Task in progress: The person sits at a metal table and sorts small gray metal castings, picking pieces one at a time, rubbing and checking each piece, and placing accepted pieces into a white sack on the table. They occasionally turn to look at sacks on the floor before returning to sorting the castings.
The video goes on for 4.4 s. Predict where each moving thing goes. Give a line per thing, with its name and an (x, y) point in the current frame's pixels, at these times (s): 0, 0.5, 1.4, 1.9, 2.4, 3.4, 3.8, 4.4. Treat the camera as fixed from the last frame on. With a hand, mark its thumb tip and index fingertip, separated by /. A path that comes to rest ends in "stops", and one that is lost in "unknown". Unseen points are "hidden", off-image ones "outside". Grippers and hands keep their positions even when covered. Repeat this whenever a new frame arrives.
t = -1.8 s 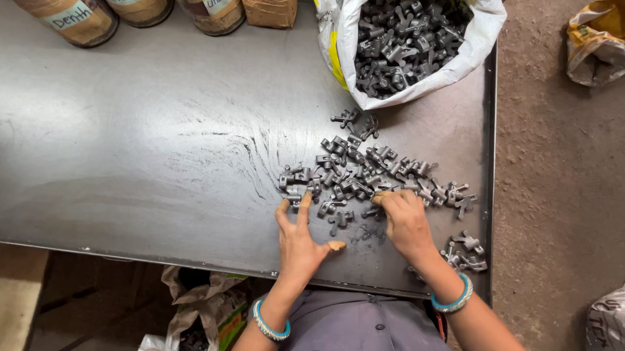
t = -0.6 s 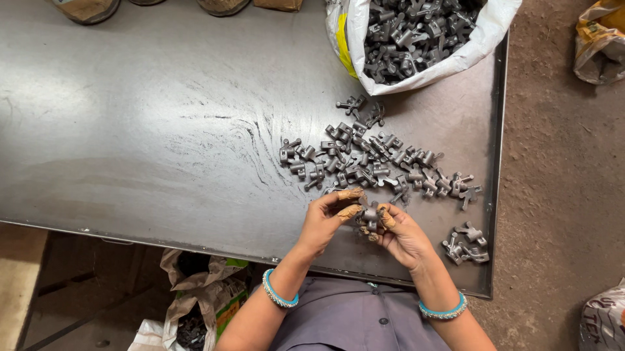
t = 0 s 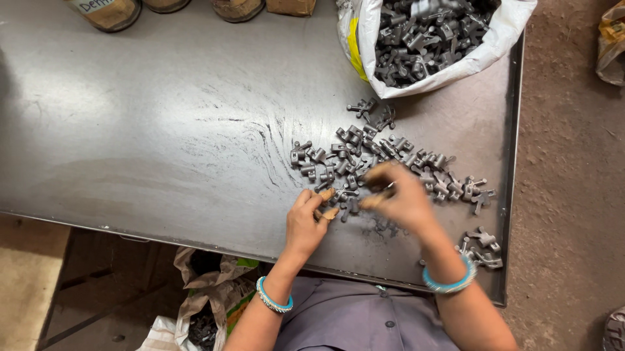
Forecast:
gray metal castings: hidden hidden (362, 178) (377, 209) (376, 215) hidden hidden hidden
gray metal castings: hidden hidden hidden hidden hidden (386, 209) (397, 210) (373, 175)
gray metal casting: hidden hidden hidden hidden hidden (355, 212) (366, 209) (373, 209)
left hand: (335, 211)/(331, 192) (337, 218)/(334, 190) (353, 223)/(350, 206) (361, 215)/(365, 195) (368, 219)/(367, 211) (352, 224)/(349, 203) (362, 221)/(357, 201) (383, 178)/(372, 179)
right hand: (363, 203)/(369, 175) (371, 220)/(374, 209) (375, 186)/(360, 164) (384, 210)/(387, 196) (384, 210)/(384, 214) (381, 219)/(393, 199) (401, 208)/(402, 197) (386, 212)/(392, 202)

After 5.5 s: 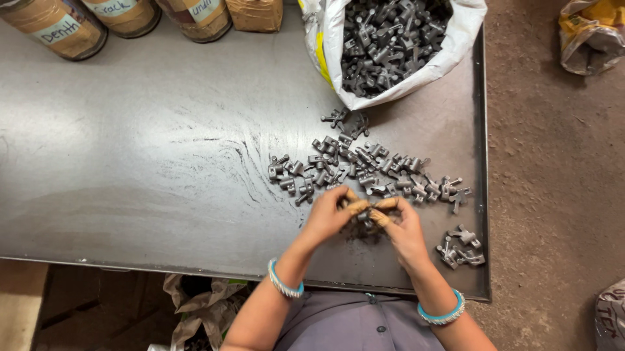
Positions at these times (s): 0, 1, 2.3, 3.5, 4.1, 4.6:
gray metal castings: hidden hidden hidden (373, 221) (370, 230) (354, 155)
left hand: (365, 205)/(357, 202) (362, 214)/(360, 196) (357, 214)/(362, 197) (337, 198)/(361, 206) (368, 218)/(365, 213) (349, 164)/(351, 144)
right hand: (373, 209)/(376, 202) (390, 201)/(392, 189) (383, 213)/(378, 204) (380, 217)/(383, 204) (379, 219)/(377, 217) (392, 196)/(402, 182)

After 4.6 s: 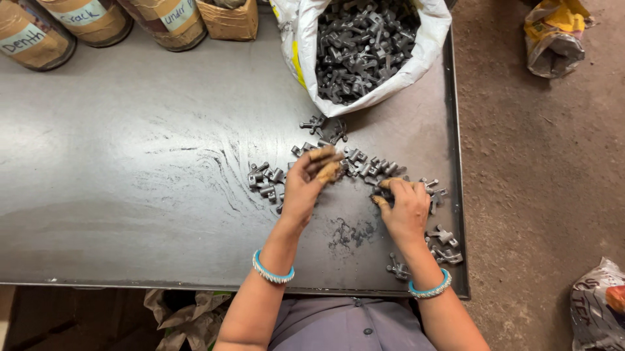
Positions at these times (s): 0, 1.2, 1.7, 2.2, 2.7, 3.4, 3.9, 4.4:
gray metal castings: (383, 193) (354, 232) (350, 127) hidden hidden hidden hidden hidden
gray metal casting: hidden (376, 210) (371, 214) (368, 218) (365, 223) (360, 228) (194, 251) (128, 334)
gray metal castings: hidden hidden hidden hidden hidden hidden (377, 165) (389, 174)
left hand: (330, 169)/(331, 149) (339, 226)/(341, 212) (346, 164)/(342, 153) (336, 220)/(342, 201) (342, 226)/(348, 208) (344, 229)/(340, 217) (183, 257)/(173, 258) (106, 336)/(103, 342)
right hand: (374, 199)/(383, 185) (364, 234)/(361, 220) (377, 230)/(380, 206) (369, 222)/(373, 207) (365, 231)/(371, 214) (363, 235)/(370, 218) (376, 179)/(377, 153) (375, 190)/(378, 171)

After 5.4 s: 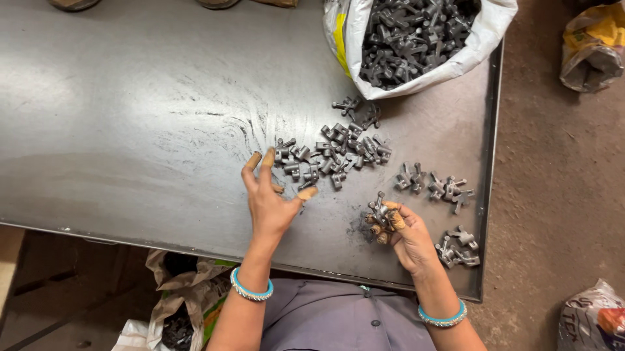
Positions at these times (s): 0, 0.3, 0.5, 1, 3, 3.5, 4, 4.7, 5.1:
gray metal castings: (381, 214) (398, 153) hidden hidden hidden hidden hidden hidden hidden
gray metal casting: hidden hidden hidden (380, 177) (195, 221) outside hidden hidden hidden
pile of gray metal castings: (332, 156) (330, 157) (324, 157) (334, 173) (342, 171) stops
left hand: (311, 192)/(270, 153) (314, 200)/(273, 135) (312, 197)/(278, 138) (334, 222)/(306, 170) (191, 219)/(190, 220) (98, 341)/(105, 348) outside (205, 186)/(182, 179) (339, 214)/(311, 169)
right hand: (387, 210)/(378, 200) (393, 163)/(398, 146) (356, 154)/(363, 133) (374, 180)/(374, 165) unknown

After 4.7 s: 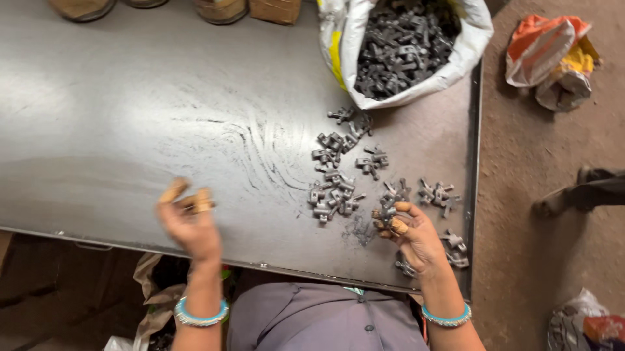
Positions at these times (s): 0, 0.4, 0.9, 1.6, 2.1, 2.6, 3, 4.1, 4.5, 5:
gray metal castings: (386, 214) (386, 219) (372, 239) hidden hidden hidden hidden hidden hidden hidden
gray metal casting: hidden hidden hidden (376, 231) (379, 223) (378, 225) (397, 192) hidden hidden hidden
left hand: (203, 190)/(181, 183) (334, 220)/(307, 176) (332, 229)/(315, 185) (335, 225)/(318, 178) (337, 218)/(317, 179) (329, 213)/(308, 183) (341, 217)/(322, 187) (372, 157)/(371, 142) (337, 182)/(340, 163) (345, 211)/(342, 193)
right hand: (392, 217)/(393, 204) (400, 214)/(384, 209) (373, 240)/(372, 232) (374, 237)/(381, 222) (378, 226)/(380, 213) (375, 229)/(375, 222) (393, 188)/(412, 178) (407, 211)/(427, 198) (384, 228)/(388, 208) (378, 225)/(380, 213)

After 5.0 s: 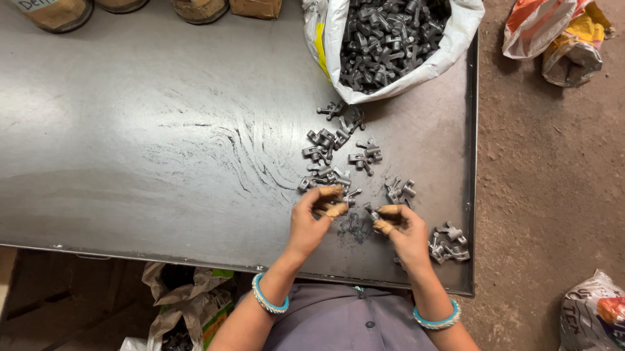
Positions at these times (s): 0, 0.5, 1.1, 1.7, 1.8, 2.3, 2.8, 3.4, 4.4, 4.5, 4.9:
gray metal castings: (394, 190) (394, 190) (388, 199) (381, 217) (386, 217) (366, 155) hidden hidden hidden hidden hidden
gray metal castings: (408, 189) (408, 189) (408, 189) (408, 189) (408, 189) (409, 193) (398, 205) (400, 208) hidden hidden hidden
gray metal casting: hidden hidden hidden hidden hidden hidden hidden hidden (381, 192) (384, 210) (384, 213)
pile of gray metal castings: (327, 166) (327, 166) (327, 166) (327, 166) (327, 166) (327, 166) (327, 166) (327, 166) (338, 169) (337, 171) (338, 177)
left hand: (342, 208)/(338, 189) (365, 221)/(364, 207) (363, 155)/(358, 123) (359, 208)/(361, 192) (361, 209)/(365, 193) (367, 161)/(365, 151) (337, 186)/(336, 167) (314, 195)/(310, 184) (367, 155)/(375, 134) (368, 162)/(377, 143) (356, 173)/(361, 158)
right hand: (377, 220)/(378, 208) (385, 220)/(376, 217) (377, 217)/(391, 197) (391, 216)/(391, 209) (398, 212)/(393, 209) (413, 213)/(408, 193) (393, 213)/(405, 192) (410, 204)/(400, 198) (393, 211)/(385, 197) (400, 221)/(392, 208) (383, 216)/(387, 199)

